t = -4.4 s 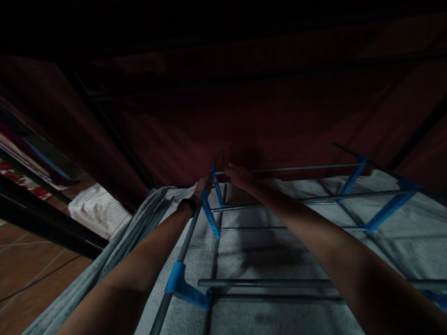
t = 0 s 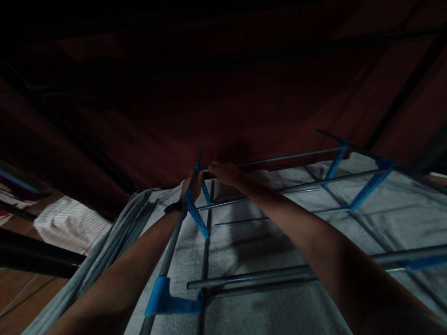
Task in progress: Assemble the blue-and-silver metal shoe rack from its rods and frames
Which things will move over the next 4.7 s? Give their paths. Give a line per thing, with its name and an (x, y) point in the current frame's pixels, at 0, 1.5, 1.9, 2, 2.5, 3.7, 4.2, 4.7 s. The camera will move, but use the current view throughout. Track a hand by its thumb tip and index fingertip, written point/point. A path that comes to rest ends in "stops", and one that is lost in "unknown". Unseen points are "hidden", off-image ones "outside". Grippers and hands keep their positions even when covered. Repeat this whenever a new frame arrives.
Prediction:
silver metal rod: (272, 159) (276, 160) (276, 160) (275, 160) (276, 160) (278, 160) (280, 160) (283, 160)

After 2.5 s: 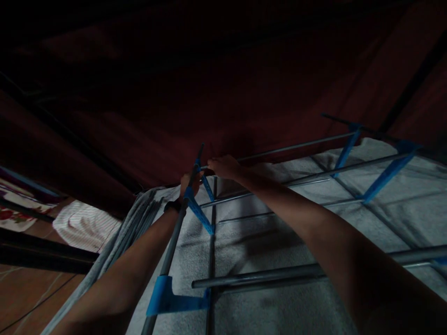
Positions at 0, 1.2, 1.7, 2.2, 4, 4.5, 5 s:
blue-and-silver shoe rack frame: (281, 214) hidden (285, 213) (288, 209) hidden (282, 212) (281, 213)
silver metal rod: (278, 151) (280, 150) (282, 150) (287, 150) (282, 150) stops

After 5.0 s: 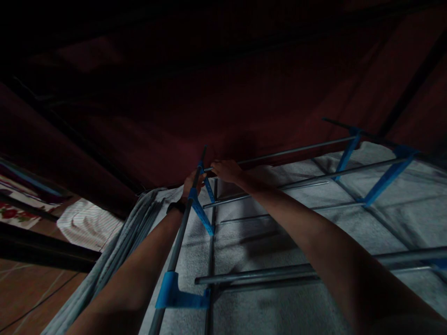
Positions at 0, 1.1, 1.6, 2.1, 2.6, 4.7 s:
blue-and-silver shoe rack frame: (281, 216) (281, 214) (281, 219) (282, 225) (282, 225) (294, 243)
right hand: (212, 170)/(213, 170) (211, 169)/(212, 170) (210, 169)/(211, 170) (217, 185)/(212, 181) (227, 317)/(226, 298) (217, 207)/(213, 207)

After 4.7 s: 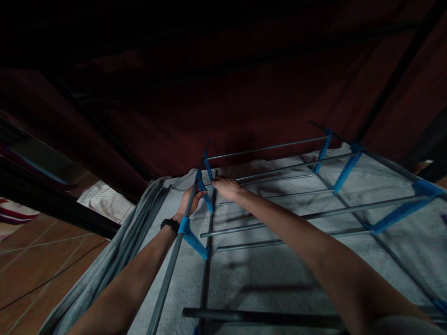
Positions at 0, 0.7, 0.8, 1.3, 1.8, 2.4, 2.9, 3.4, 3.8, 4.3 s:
left hand: (206, 192)/(204, 190) (206, 192)/(204, 189) (206, 193)/(204, 190) (204, 181)/(207, 181) (201, 182)/(207, 185) (205, 183)/(206, 187) (205, 183)/(207, 188) (207, 189)/(206, 187) (199, 213)/(196, 206) (197, 250)/(193, 245)
right hand: (216, 187)/(214, 188) (213, 181)/(211, 183) (213, 181)/(211, 183) (209, 183)/(211, 181) (210, 183)/(213, 183) (210, 183)/(212, 183) (209, 182)/(212, 184) (215, 182)/(211, 180) (245, 228)/(238, 221) unknown

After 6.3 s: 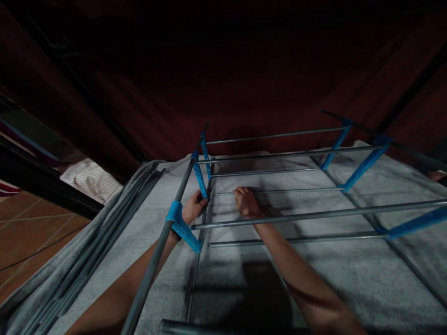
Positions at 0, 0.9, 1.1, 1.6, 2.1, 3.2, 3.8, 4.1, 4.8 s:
left hand: (209, 200)/(208, 194) (211, 198)/(210, 198) (212, 198)/(211, 199) (210, 199)/(210, 200) (211, 198)/(208, 200) (211, 198)/(208, 199) (211, 198)/(210, 199) (203, 202)/(205, 200) (218, 207)/(220, 209)

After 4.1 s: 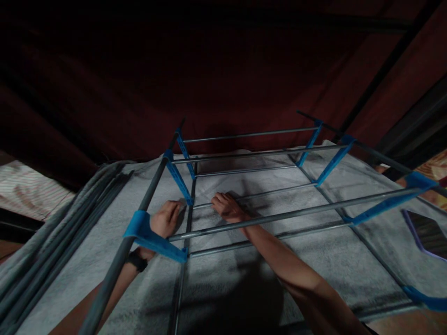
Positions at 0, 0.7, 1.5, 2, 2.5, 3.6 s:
silver metal rod: (254, 195) (256, 195) (247, 208) (244, 218) (206, 241) (286, 272)
left hand: (180, 208)/(183, 206) (198, 211)/(200, 213) (185, 233)/(187, 224) (186, 240)/(186, 234) (109, 291)/(117, 279) (157, 301)/(167, 277)
right hand: (211, 208)/(213, 206) (243, 190)/(241, 188) (280, 200)/(274, 196) (281, 218)/(272, 215) (264, 230)/(254, 223) unknown

